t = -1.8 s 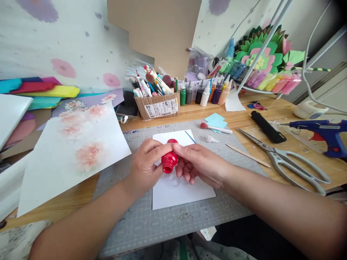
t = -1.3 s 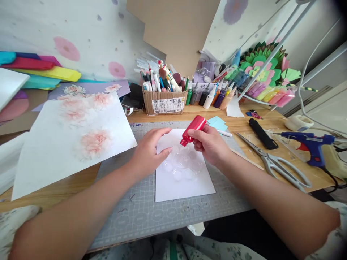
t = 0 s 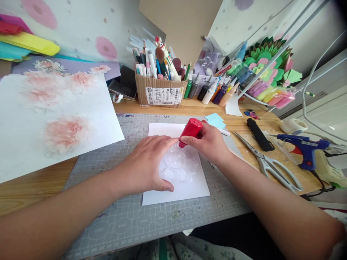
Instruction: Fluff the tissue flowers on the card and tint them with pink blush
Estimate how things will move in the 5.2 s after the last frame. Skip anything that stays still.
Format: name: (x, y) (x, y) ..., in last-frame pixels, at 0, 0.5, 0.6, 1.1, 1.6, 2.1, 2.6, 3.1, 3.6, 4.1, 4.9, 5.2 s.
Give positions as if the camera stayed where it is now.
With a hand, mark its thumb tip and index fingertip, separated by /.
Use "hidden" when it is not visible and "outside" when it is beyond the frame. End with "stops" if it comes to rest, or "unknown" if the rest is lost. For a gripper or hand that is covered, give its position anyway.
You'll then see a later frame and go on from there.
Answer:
small red paint bottle: (190, 131) (197, 126) (198, 127) (198, 131) (191, 137) (188, 134) (183, 130) (173, 123) (170, 122) stops
flat wooden craft stick: hidden hidden hidden hidden hidden hidden hidden hidden hidden (236, 63) (173, 102) (173, 108)
clear plastic paint palette: (178, 165) (178, 166) (178, 167) (179, 175) (181, 177) (177, 174) stops
left hand: (171, 187)/(179, 141) (171, 190)/(179, 142) (171, 195)/(178, 144) (167, 206)/(173, 160) (171, 204)/(168, 164) (178, 128)/(178, 126) (187, 121)/(184, 128) (173, 118)/(171, 121) (174, 115)/(171, 122) (172, 116)/(170, 116) (171, 120)/(177, 123) (166, 120)/(172, 121)
right hand: (181, 136)/(188, 138) (191, 128)/(194, 130) (194, 125)/(196, 130) (188, 137)/(196, 138) (183, 141)/(191, 143) (181, 130)/(182, 138) (184, 116)/(184, 136) (200, 75)/(195, 83) (169, 46)/(171, 44) (295, 27)/(294, 35) (190, 118)/(191, 111) (187, 122)/(189, 117)

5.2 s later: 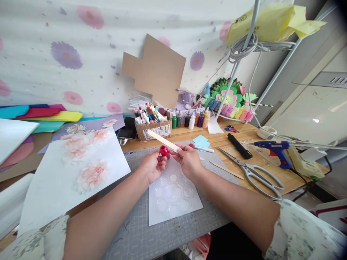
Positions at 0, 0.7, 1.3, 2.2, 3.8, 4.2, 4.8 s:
flat wooden craft stick: (165, 142) (182, 151) (187, 215) (181, 208) outside outside outside
black utility knife: (239, 147) (239, 147) (239, 147) (242, 148) outside outside outside
left hand: (162, 150)/(166, 151) (162, 155)/(163, 155) (199, 188)/(196, 203) (195, 187)/(188, 197) outside outside outside
right hand: (177, 150)/(177, 146) (197, 169)/(200, 171) (260, 172)/(256, 170) (244, 161)/(245, 157) outside/(272, 247) outside outside

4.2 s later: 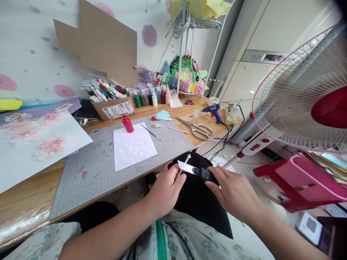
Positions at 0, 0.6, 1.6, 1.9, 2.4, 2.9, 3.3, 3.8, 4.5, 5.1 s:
flat wooden craft stick: (182, 168) (203, 172) (189, 180) (196, 178) (184, 195) (185, 194) (197, 203) (199, 207) (192, 194) (204, 202)
black utility knife: (204, 173) (227, 174) (222, 169) (219, 175) (248, 169) (207, 181) (223, 182) (224, 188) (220, 186) (240, 171)
left hand: (190, 174)/(191, 174) (204, 175)/(200, 185) (195, 167)/(193, 173) (201, 178)/(192, 188) (196, 180)/(195, 197) (195, 178)/(193, 193) (207, 183)/(204, 199) (209, 188)/(206, 202) (201, 188)/(200, 203) (207, 199)/(200, 215)
right hand: (207, 180)/(207, 173) (228, 178)/(230, 174) (224, 174)/(226, 171) (220, 180)/(224, 178) (251, 175)/(253, 178) (209, 188)/(209, 183) (223, 191)/(222, 184) (222, 191)/(223, 188) (221, 193)/(224, 190) (246, 180)/(252, 185)

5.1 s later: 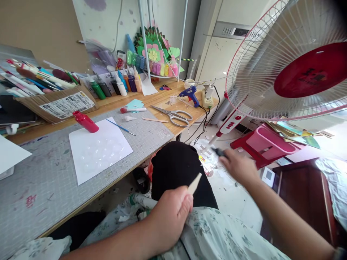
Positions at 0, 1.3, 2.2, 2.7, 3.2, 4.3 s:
flat wooden craft stick: (188, 194) (179, 189) (179, 187) (167, 202) (178, 198) (155, 186)
black utility knife: (220, 152) (203, 174) (199, 157) (190, 181) (209, 163) (177, 176)
left hand: (190, 190)/(185, 207) (184, 188)/(183, 200) (181, 185)/(179, 204) (176, 186)/(172, 202) (182, 196)/(175, 214) (160, 186)/(163, 188)
right hand: (225, 159)/(230, 162) (201, 182)/(209, 178) (184, 171)/(190, 173) (197, 181)/(196, 182) (208, 167)/(211, 168) (187, 173)/(189, 174)

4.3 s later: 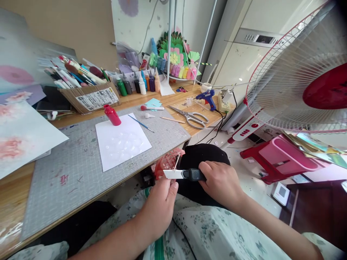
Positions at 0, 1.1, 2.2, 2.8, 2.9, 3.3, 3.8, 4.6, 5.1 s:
flat wooden craft stick: (173, 181) (173, 180) (170, 196) (175, 203) (175, 198) (172, 190) (173, 185) (180, 188) (176, 188)
black utility knife: (192, 175) (221, 149) (190, 183) (205, 159) (213, 154) (203, 171) (196, 175) (203, 174) (214, 153)
left hand: (179, 181)/(180, 184) (180, 187)/(178, 193) (173, 184)/(174, 209) (175, 191)/(173, 226) (174, 188)/(177, 221) (175, 176)/(181, 194) (178, 181)/(174, 196) (182, 188)/(176, 206) (181, 186)/(178, 203)
right hand: (203, 173)/(205, 174) (219, 153)/(227, 155) (192, 194)/(196, 181) (204, 168)/(210, 163) (212, 161)/(218, 159) (201, 179)/(208, 173) (195, 183)/(203, 175) (203, 182)/(208, 174) (212, 158)/(218, 156)

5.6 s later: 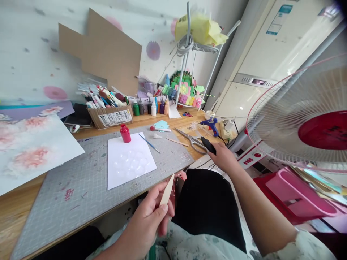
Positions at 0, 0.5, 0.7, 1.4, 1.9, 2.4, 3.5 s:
small red paint bottle: (125, 134) (125, 134) (125, 134) (125, 135) (122, 140) (119, 146) (118, 148)
flat wooden craft stick: (164, 201) (147, 200) (146, 187) (163, 120) (163, 119) (161, 123) (159, 128)
black utility knife: (208, 145) (192, 130) (189, 131) stops
left hand: (172, 197)/(173, 186) (153, 178)/(157, 186) (141, 165)/(144, 173) (128, 140)/(120, 132) (125, 142)/(124, 134) (119, 146)/(121, 141) (114, 147)/(119, 147)
right hand: (209, 151)/(209, 144) (194, 132)/(196, 132) (171, 142)/(166, 135) (162, 115)/(156, 119) (159, 121)/(155, 118) (158, 124)/(155, 122) (155, 129)/(152, 129)

